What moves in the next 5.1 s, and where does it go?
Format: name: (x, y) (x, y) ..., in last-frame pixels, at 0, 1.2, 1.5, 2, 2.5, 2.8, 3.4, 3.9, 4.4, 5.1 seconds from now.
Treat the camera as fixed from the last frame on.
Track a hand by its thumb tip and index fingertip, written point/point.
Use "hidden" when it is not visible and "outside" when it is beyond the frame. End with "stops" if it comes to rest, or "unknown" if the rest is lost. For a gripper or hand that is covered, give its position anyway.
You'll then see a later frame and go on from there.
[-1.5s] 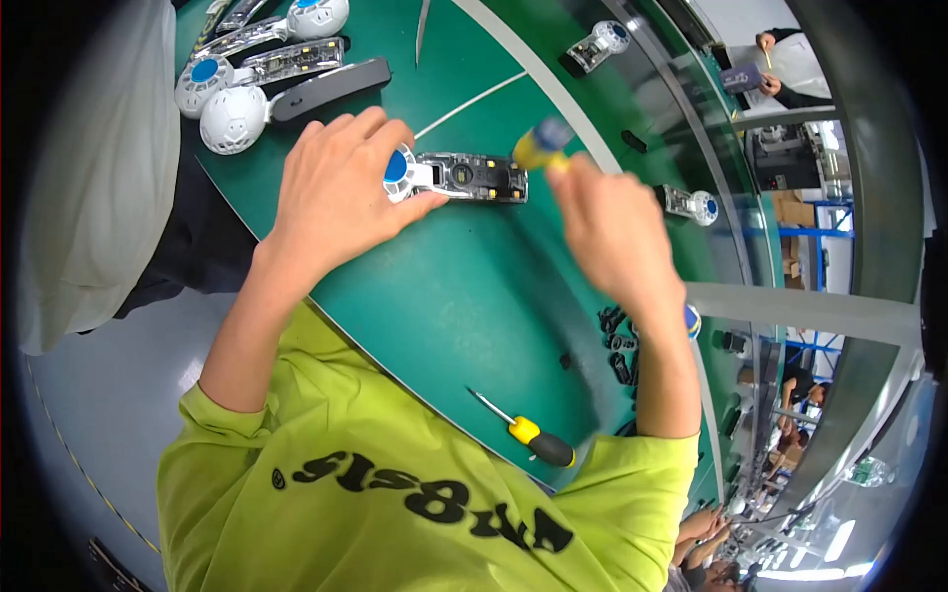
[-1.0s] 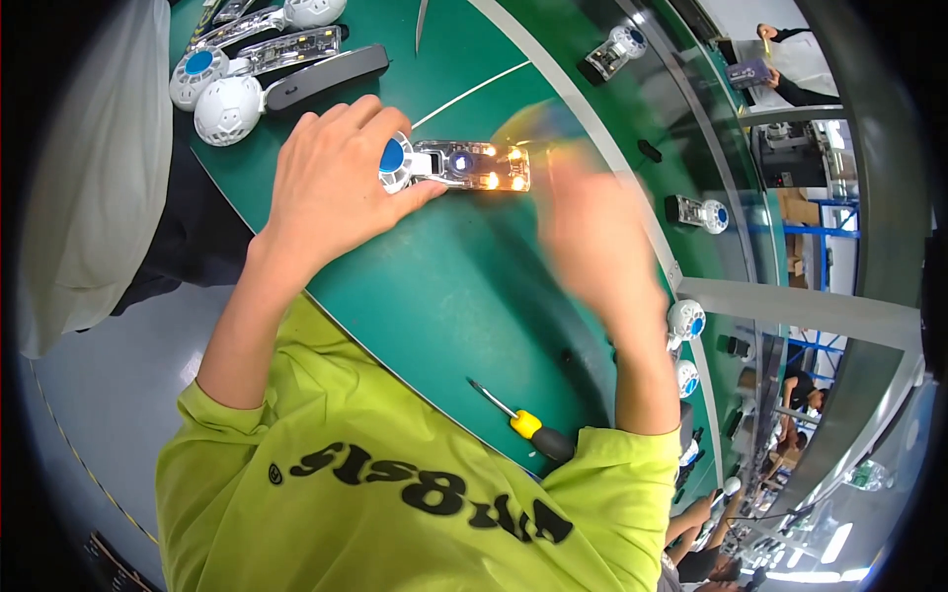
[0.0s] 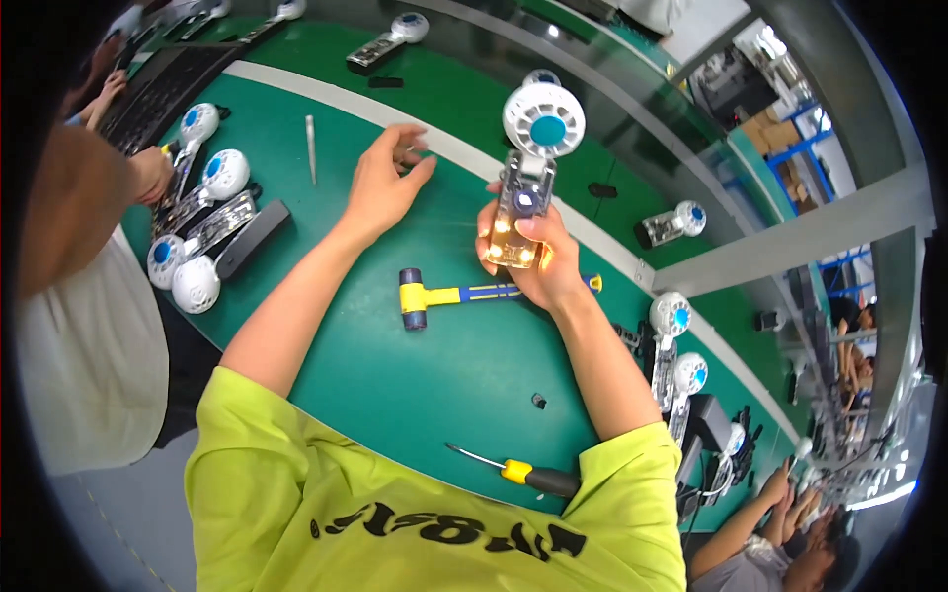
white handheld fan with clear handle: (529, 178) (542, 165) (620, 167) (693, 198) (693, 198) (693, 198) (693, 198) (693, 198) (693, 198) hidden
white handheld fan with clear handle: (541, 81) (541, 81) (541, 81) (596, 136) (623, 125) (593, 117) (587, 121) (582, 125) (575, 126) (433, 175)
small black plastic button plate: (385, 81) (385, 81) (385, 81) (453, 107) (526, 110) (556, 130) (583, 145) (588, 151) hidden hidden
left hand: (437, 150)/(426, 114) (447, 191)/(447, 181) (444, 167)/(442, 154) (441, 116)/(431, 101) (512, 119)/(512, 104) (538, 148)/(534, 129) (562, 152)/(551, 132) (565, 158)/(559, 133) (572, 142)/(563, 118) (468, 159)/(466, 121)
right hand: (520, 210)/(491, 181) (544, 190)/(510, 179) (634, 168)/(612, 155) (579, 166)/(596, 179) (552, 157)/(564, 143) (515, 163)/(557, 134) unknown

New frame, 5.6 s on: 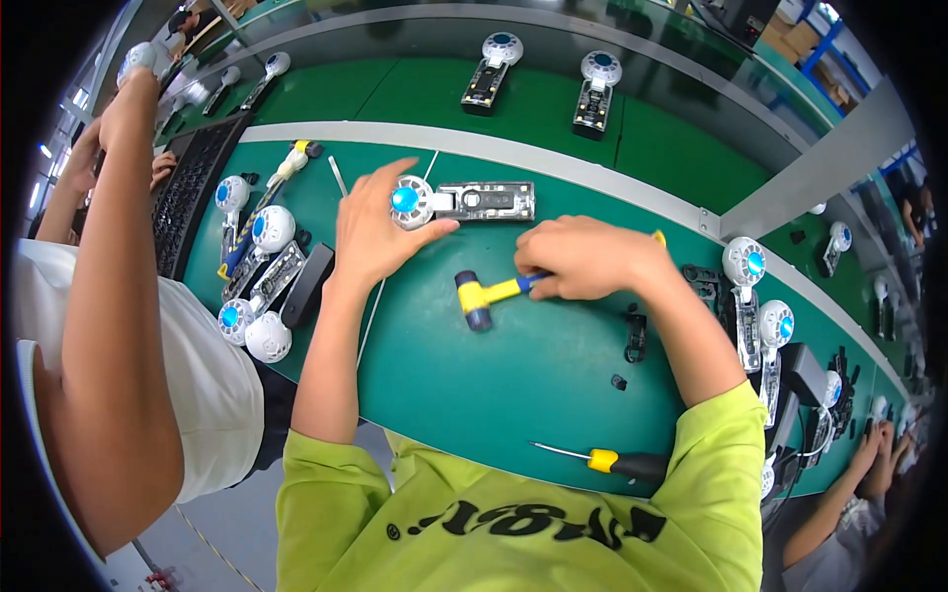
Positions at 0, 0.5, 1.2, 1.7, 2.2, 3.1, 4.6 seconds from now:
yellow and blue mallet: (548, 277) (609, 117) (589, 190) (615, 166) (608, 234) (596, 234) (596, 234)
white handheld fan with clear handle: (462, 201) (462, 200) (462, 204) (464, 203) (432, 223) (428, 236) (678, 121)
left hand: (439, 220)/(406, 182) (454, 220)/(430, 182) (454, 223)/(428, 185) (455, 218)/(431, 183) (438, 220)/(408, 159) (419, 205)/(405, 154) (327, 206)/(316, 188)
right hand: (537, 292)/(541, 269) (552, 113)/(573, 125) (559, 170)/(568, 162) (570, 177)/(591, 180) (508, 225)/(512, 182) (469, 263)/(453, 244) (660, 145)/(690, 123)

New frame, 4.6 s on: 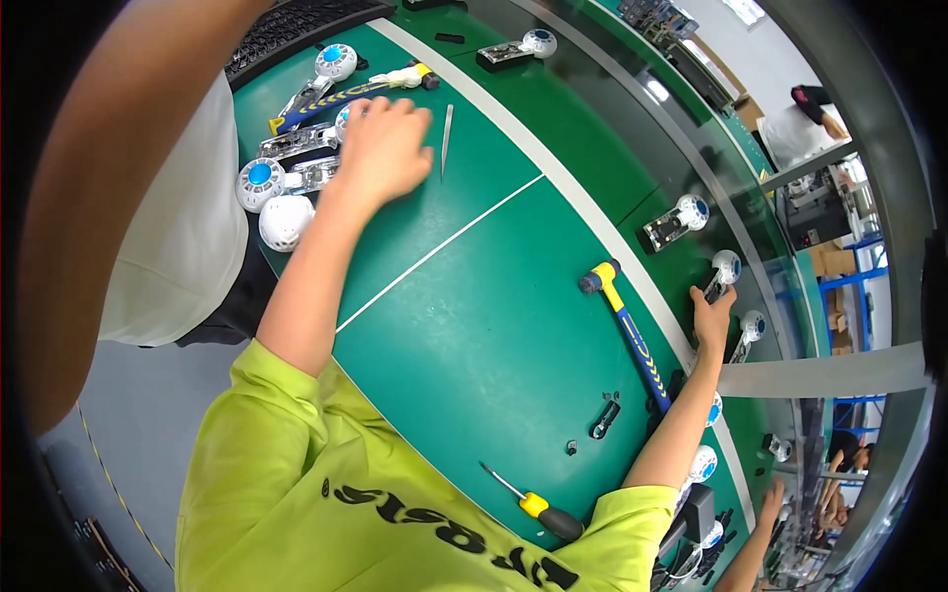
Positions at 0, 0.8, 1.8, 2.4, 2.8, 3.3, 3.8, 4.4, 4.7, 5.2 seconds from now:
white handheld fan with clear handle: (720, 280) (730, 275) (679, 280) (687, 277) (697, 280) (769, 345) stops
white handheld fan with clear handle: (711, 411) (711, 411) (711, 411) (711, 411) (711, 411) (711, 411) (711, 411) (720, 420) (710, 364) (618, 279)
small black plastic button plate: hidden hidden (548, 260) (556, 251) (552, 242) (536, 240) (533, 213) (545, 234) (545, 232) (555, 271)
left hand: (426, 146)/(428, 122) (456, 95)/(485, 64) (563, 281)/(547, 243) (565, 259)/(560, 230) (565, 238)/(558, 222) (552, 233)/(546, 221) (540, 204)/(540, 196) (554, 224)/(557, 216) (560, 222)/(562, 208) (563, 292)/(572, 255)
right hand: (695, 288)/(726, 285) (696, 272)/(691, 253) (547, 296)/(587, 249) (556, 298)/(617, 236) (593, 286)/(610, 232) (662, 253)/(645, 244) (658, 329)/(669, 328) (704, 405)/(727, 395) (729, 346)/(725, 323) (633, 284)/(630, 249)

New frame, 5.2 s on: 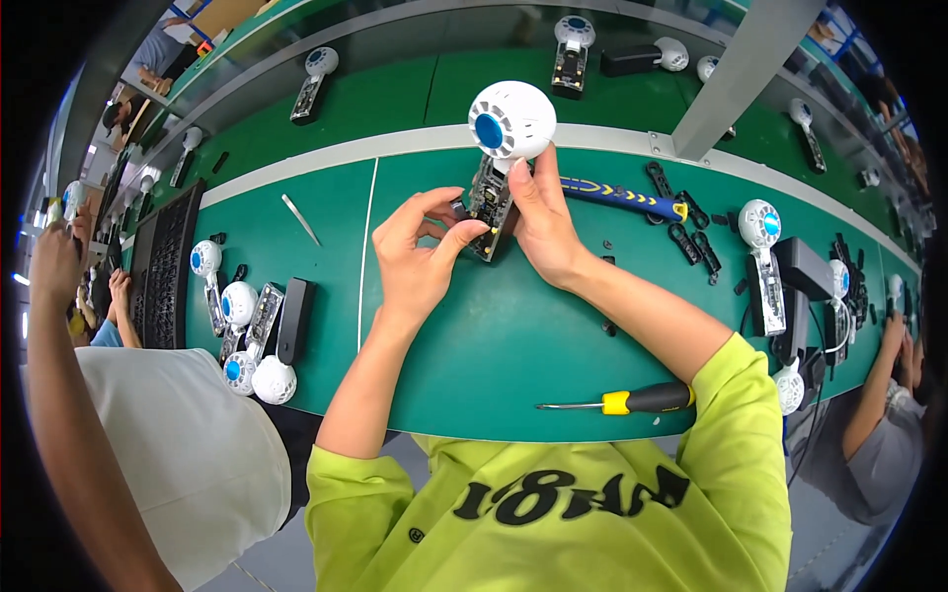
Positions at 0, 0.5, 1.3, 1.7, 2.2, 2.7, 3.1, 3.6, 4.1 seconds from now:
yellow and blue mallet: (592, 191) (592, 191) (592, 191) (592, 191) (592, 191) (570, 176) (548, 201) (553, 152) (537, 221)
white handheld fan with clear handle: (501, 170) (503, 179) (453, 232) (408, 209) (423, 212) (371, 209) (388, 235) stops
small black plastic button plate: (461, 218) (490, 221) hidden hidden hidden hidden hidden hidden hidden
left hand: (485, 224)/(459, 192) (500, 239)/(482, 200) (452, 222)/(463, 171) (391, 196)/(424, 164) (444, 227)/(455, 178) (378, 174)/(367, 166) (370, 192)/(348, 187) (383, 199)/(360, 190) (391, 202)/(367, 191)
right hand: (517, 160)/(502, 134) (524, 156)/(494, 134) (464, 236)/(432, 199) (446, 292)/(422, 244) (456, 299)/(430, 254) (537, 174)/(552, 162) (509, 185)/(550, 194) (495, 195)/(537, 203) (485, 202)/(529, 206)

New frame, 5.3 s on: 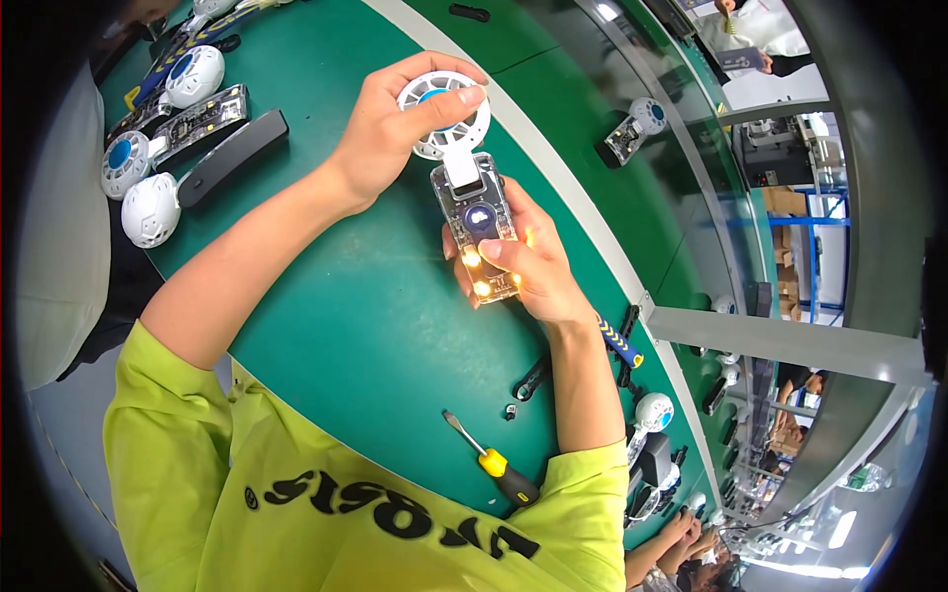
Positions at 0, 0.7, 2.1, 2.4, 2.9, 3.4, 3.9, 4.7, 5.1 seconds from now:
white handheld fan with clear handle: (465, 185) (464, 186) (710, 273) stops
white handheld fan with clear handle: (633, 130) (633, 130) (672, 195) (698, 192) (668, 171) (680, 174) (667, 166) (674, 179) (664, 177)
small black plastic button plate: (468, 12) (468, 12) (535, 74) (541, 80) (566, 105) (595, 131) (618, 156) (617, 177) hidden
left hand: (473, 96)/(481, 86) (471, 99)/(479, 88) (526, 65)/(537, 39) (548, 92)/(555, 76) (568, 95)/(575, 115) (592, 124)/(591, 129) (607, 169)/(623, 133) (631, 169)/(630, 151) (625, 163)/(612, 168)
right hand: (483, 242)/(458, 185) (483, 244)/(458, 186) (645, 205)/(657, 215) (658, 187)/(654, 187) (578, 180)/(594, 159) (572, 175)/(610, 156) (559, 172)/(605, 152) (566, 196)/(584, 160) (562, 197)/(577, 169)

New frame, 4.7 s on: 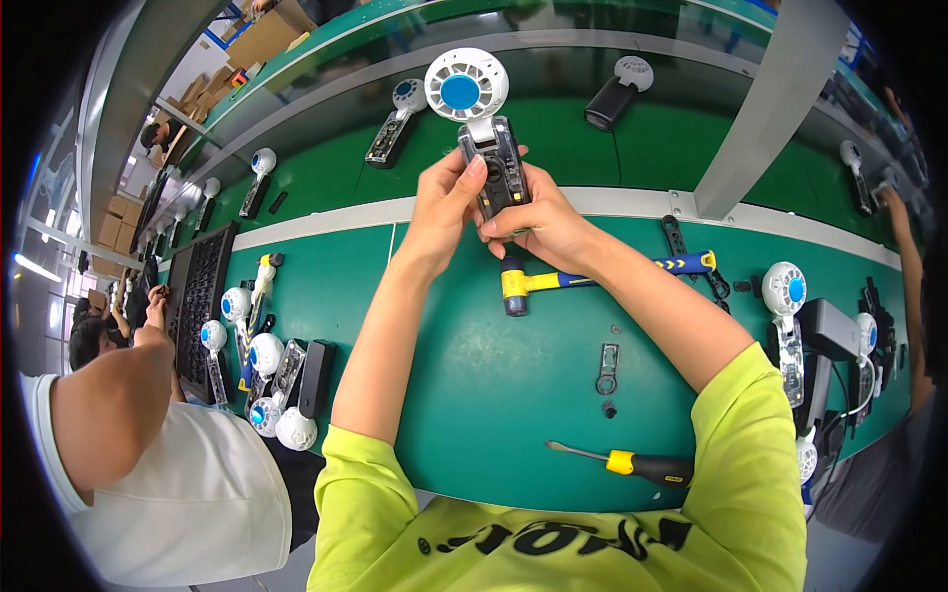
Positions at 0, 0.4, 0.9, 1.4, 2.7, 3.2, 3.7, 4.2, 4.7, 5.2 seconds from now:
yellow and blue mallet: (607, 274) (607, 274) (607, 274) (568, 260) (491, 241) (563, 233) (503, 273) stops
yellow and black screwdriver: (621, 462) (621, 462) (621, 462) (621, 462) (621, 462) (621, 462) (621, 462) (621, 462) (621, 462) (584, 384)
white handheld fan with clear handle: (484, 141) (483, 147) (427, 239) (401, 293) (392, 299) (399, 315) (394, 321) (399, 326) (394, 312) (408, 394)
left hand: (490, 158)/(496, 136) (485, 159)/(508, 158) (399, 235)/(383, 177) (419, 295)/(385, 270) (421, 295)/(394, 271) (419, 308)/(403, 283) (428, 322)/(416, 283) (455, 332)/(437, 289) (436, 313)/(415, 270) (419, 373)/(400, 324)
right hand: (486, 225)/(475, 187) (489, 226)/(482, 194) (487, 294)/(465, 267) (550, 279)/(554, 260) (462, 213)/(510, 208) (530, 217)/(556, 199) (486, 365)/(443, 290) (489, 352)/(445, 293) (556, 378)/(558, 323) (584, 395)/(590, 383)

